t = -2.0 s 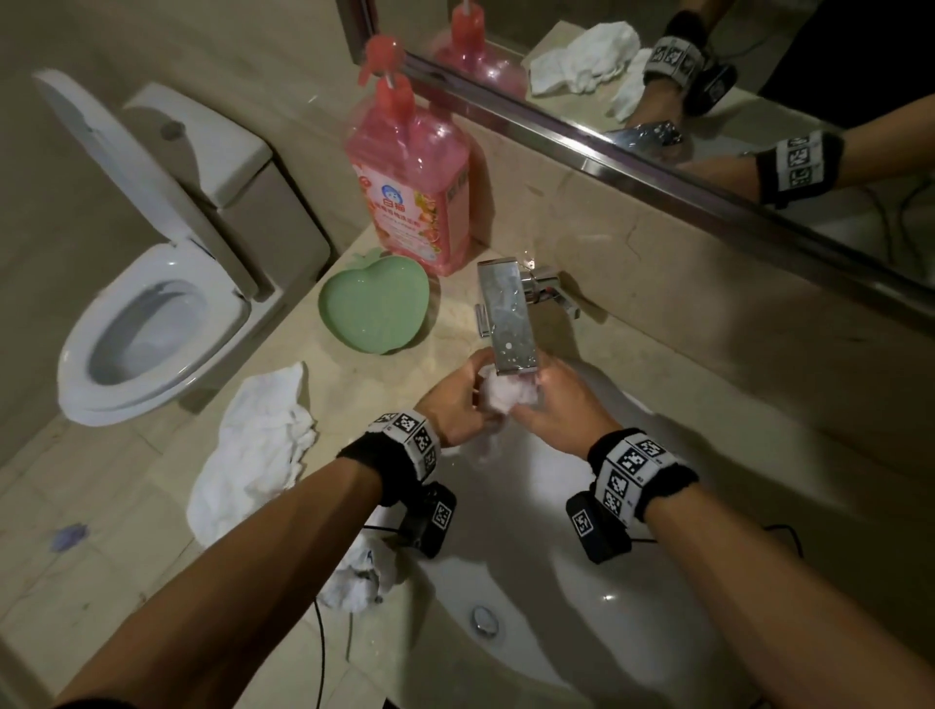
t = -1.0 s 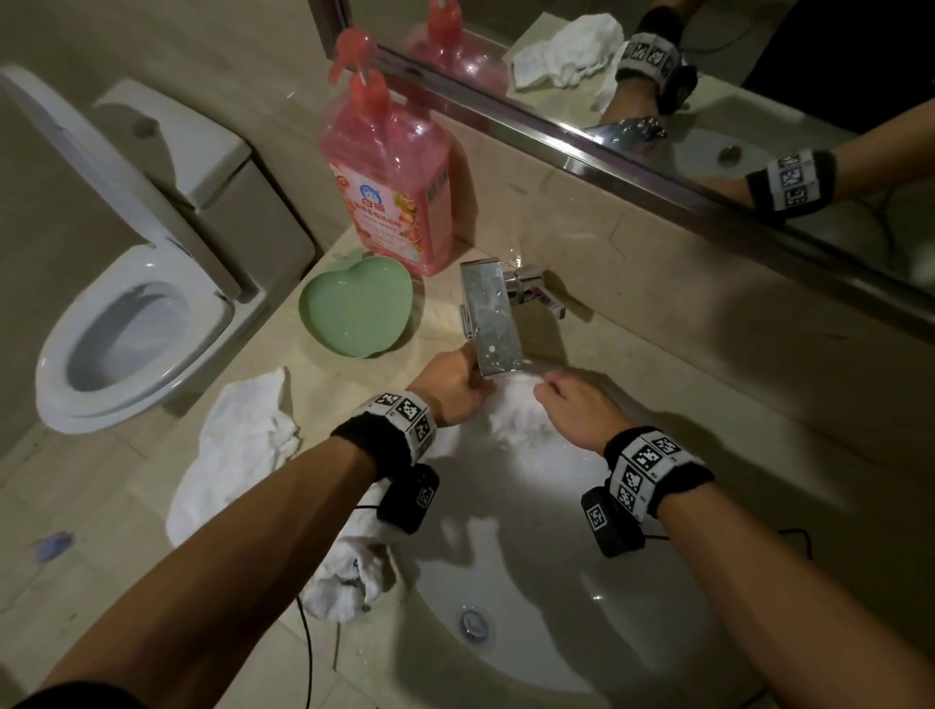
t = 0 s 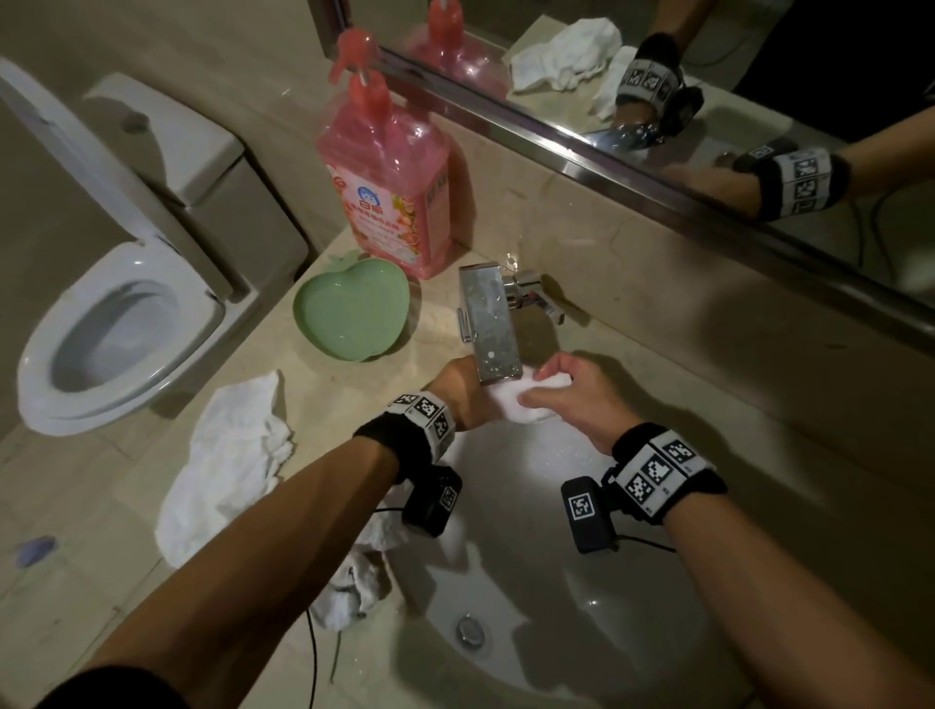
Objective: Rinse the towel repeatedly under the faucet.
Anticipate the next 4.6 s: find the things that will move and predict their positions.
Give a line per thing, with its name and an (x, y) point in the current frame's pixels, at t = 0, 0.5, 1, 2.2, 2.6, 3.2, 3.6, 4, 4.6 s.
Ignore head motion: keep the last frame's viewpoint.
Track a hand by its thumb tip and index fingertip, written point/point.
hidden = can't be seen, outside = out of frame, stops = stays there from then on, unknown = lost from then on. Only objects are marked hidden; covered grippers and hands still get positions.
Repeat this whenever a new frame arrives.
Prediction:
small white towel: (526, 398) (508, 404) (513, 398) (505, 404) (517, 404) (521, 398) (474, 397) (504, 396) (530, 366)
left hand: (515, 405)/(516, 391) (497, 402)/(495, 405) (509, 404)/(509, 380) (453, 379)/(447, 351) (487, 413)/(475, 366) (492, 408)/(499, 386) (458, 430)/(467, 352) (495, 431)/(487, 383) (493, 400)/(515, 359)
right hand: (520, 401)/(537, 383) (487, 440)/(499, 429) (496, 412)/(508, 399) (526, 399)/(558, 368) (523, 421)/(536, 403) (526, 422)/(533, 382) (477, 418)/(470, 392) (503, 403)/(505, 374) (530, 356)/(559, 306)

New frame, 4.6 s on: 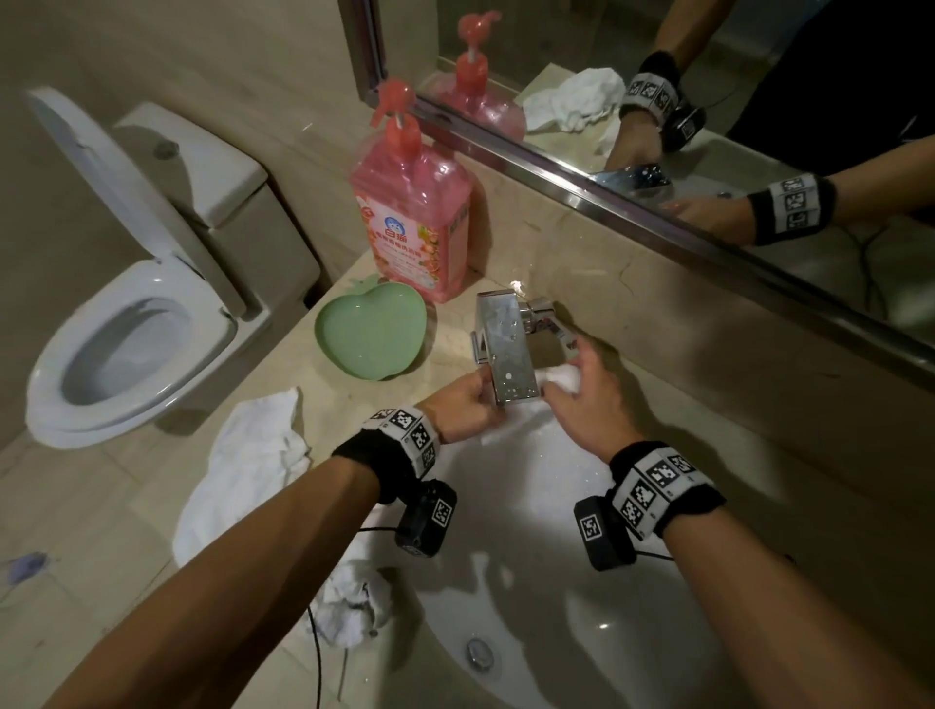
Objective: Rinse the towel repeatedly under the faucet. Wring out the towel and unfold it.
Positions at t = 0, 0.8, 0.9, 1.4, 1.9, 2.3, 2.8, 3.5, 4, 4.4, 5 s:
small white towel: (544, 389) (550, 509) (563, 525) (564, 508) (573, 513) (613, 542) (565, 565) (624, 550) (598, 543) (561, 558) (609, 543)
left hand: (509, 420)/(529, 382) (502, 490)/(528, 456) (517, 488)/(541, 455) (528, 508)/(534, 486) (550, 548)/(545, 480) (556, 511)/(567, 459) (524, 567)/(527, 546) (539, 538)/(599, 481) (546, 512)/(563, 485) (526, 568)/(527, 555) (538, 528)/(575, 480)
right hand: (544, 379)/(572, 333) (542, 549)/(529, 488) (556, 555)/(530, 499) (553, 539)/(567, 510) (572, 546)/(574, 492) (583, 583)/(576, 547) (569, 589)/(581, 556) (584, 572)/(594, 546) (557, 611)/(586, 570) (568, 571)/(579, 546) (563, 579)/(574, 545)

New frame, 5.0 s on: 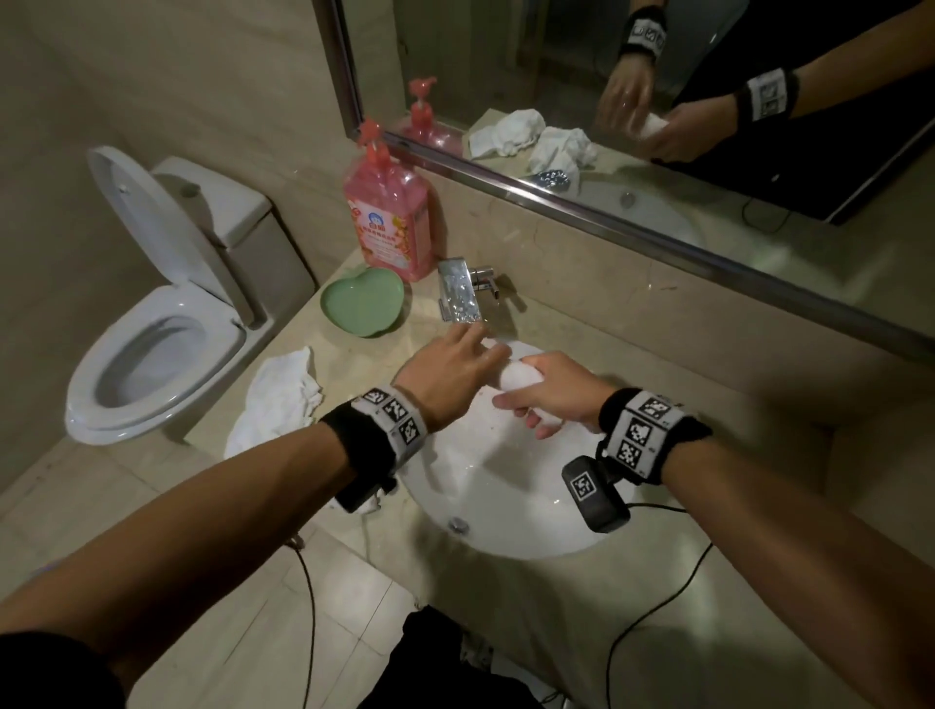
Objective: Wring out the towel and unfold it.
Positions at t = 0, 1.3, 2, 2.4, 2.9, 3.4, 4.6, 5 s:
small white towel: (522, 383) (512, 413) (532, 362) (533, 355) (565, 377) (540, 385) (453, 499) (566, 559)
left hand: (478, 382)/(499, 349) (482, 421)/(488, 423) (509, 344)/(513, 316) (511, 322)/(497, 302) (519, 340)/(521, 306) (502, 335)/(497, 313) (485, 388)/(478, 374) (525, 473)/(519, 411)
right hand: (494, 403)/(502, 388) (508, 416)/(517, 399) (504, 379)/(507, 346) (509, 348)/(520, 327) (532, 352)/(535, 318) (520, 344)/(532, 301) (514, 462)/(545, 406) (610, 486)/(658, 450)

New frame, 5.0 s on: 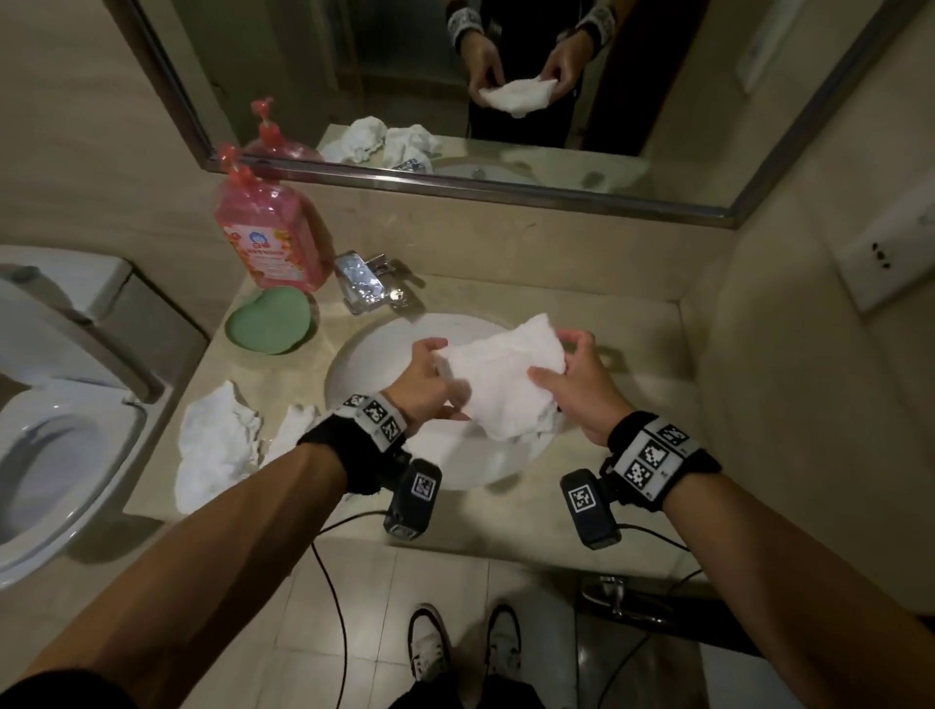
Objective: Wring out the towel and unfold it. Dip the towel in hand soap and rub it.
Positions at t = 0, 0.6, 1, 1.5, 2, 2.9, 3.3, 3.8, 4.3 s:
small white towel: (504, 380) (572, 466) (568, 482) (559, 451) stops
white towel with dark mark: (294, 431) (294, 431) (294, 431) (304, 439) (260, 374) (248, 312) (243, 311) (301, 342) (372, 349)
left hand: (466, 391)/(444, 347) (542, 461)/(535, 437) (515, 469)/(517, 457) (306, 475)/(284, 454) (238, 350)/(242, 354) (248, 318)/(256, 330) (249, 332)/(251, 338) (276, 309)/(289, 316) (273, 280)/(293, 291)
right hand: (532, 372)/(557, 333) (601, 475)/(602, 441) (593, 463)/(593, 455) (335, 468)/(331, 441) (262, 365)/(277, 370) (264, 319)/(271, 306) (264, 337)/(260, 309) (329, 327)/(326, 310) (328, 314)/(323, 301)

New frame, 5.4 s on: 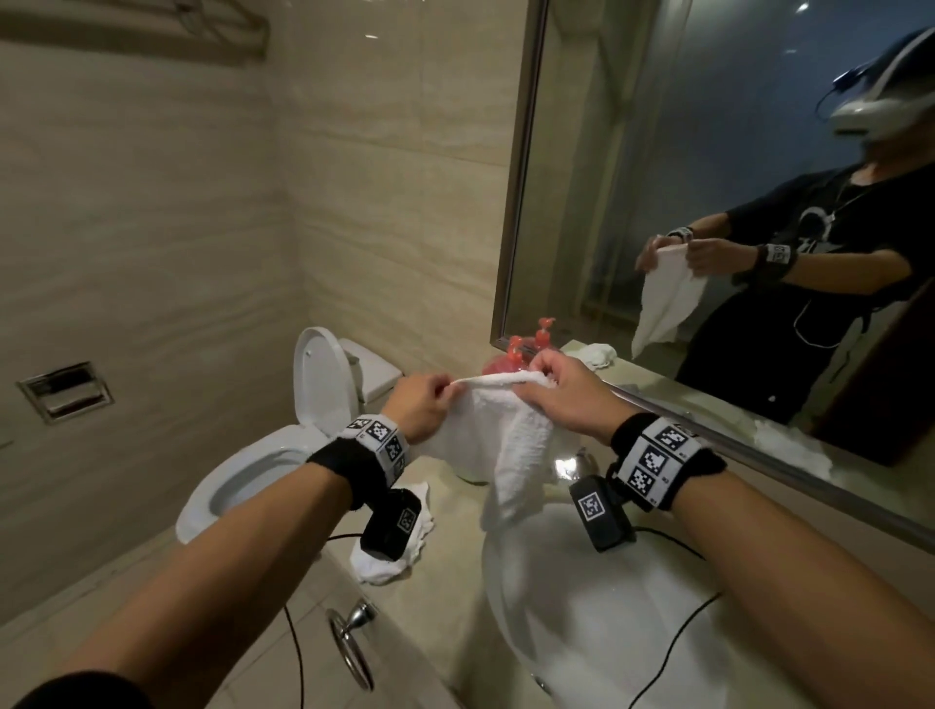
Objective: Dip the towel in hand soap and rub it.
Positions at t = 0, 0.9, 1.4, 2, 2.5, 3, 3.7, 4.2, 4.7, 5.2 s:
white towel with dark mark: (497, 439) (505, 453) (520, 467) (507, 441) (509, 478) (508, 476) (509, 437) (509, 461) (508, 418) (509, 419)
left hand: (462, 381)/(443, 407) (509, 358)/(525, 380) (513, 430)/(505, 415) (503, 361)/(517, 386) (538, 403)/(540, 417) (468, 439)/(450, 439) (524, 375)/(531, 407) (460, 434)/(451, 426) (505, 370)/(510, 411) (506, 433)/(502, 423)
right hand: (514, 386)/(530, 385) (518, 346)/(501, 381) (508, 373)/(528, 404) (500, 374)/(493, 387) (536, 374)/(534, 386) (532, 461)/(551, 452) (530, 368)/(519, 385) (530, 460)/(539, 447) (498, 384)/(499, 398) (524, 378)/(532, 396)

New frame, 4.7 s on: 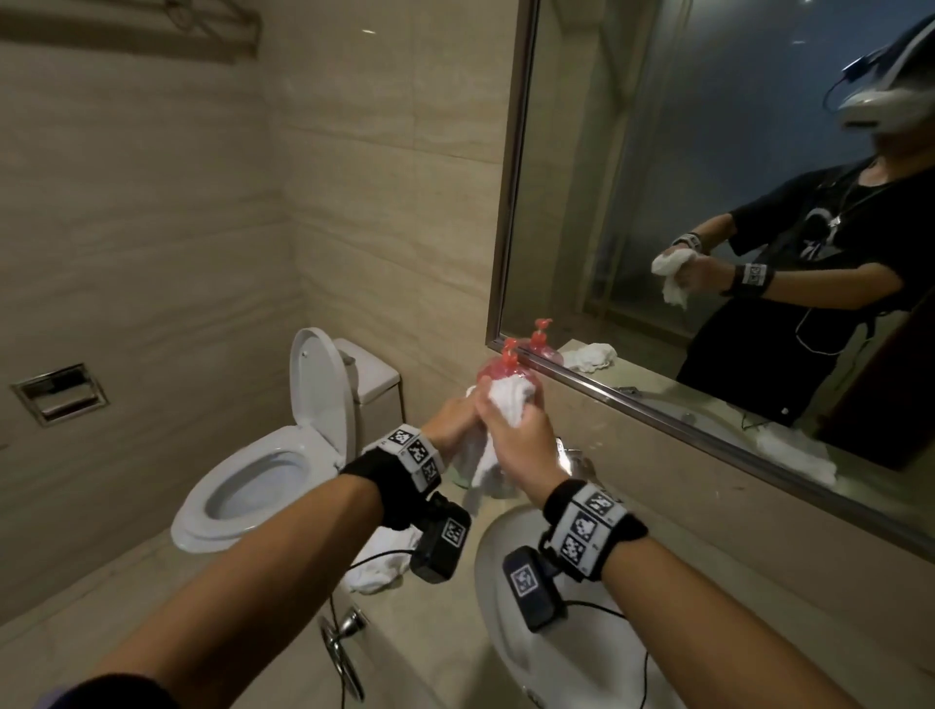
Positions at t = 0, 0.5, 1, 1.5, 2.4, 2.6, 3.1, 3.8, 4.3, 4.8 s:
white towel with dark mark: (497, 427) (498, 428) (489, 437) (499, 404) (498, 465) (496, 470) (492, 460) (506, 459) (491, 446) (488, 456)
left hand: (493, 378)/(499, 419) (493, 444)/(491, 433) (478, 415)/(472, 421) (501, 367)/(508, 408) (467, 436)/(455, 432) (467, 409)/(439, 425) (496, 371)/(509, 405) (464, 416)/(449, 424) (499, 369)/(514, 402) (456, 448)/(449, 441)
right hand: (485, 392)/(488, 406) (513, 385)/(523, 404) (530, 438)/(529, 442) (508, 371)/(512, 388) (505, 444)/(508, 443) (516, 425)/(526, 434) (511, 356)/(496, 379) (513, 434)/(520, 433) (506, 362)/(503, 376) (499, 462)/(505, 431)

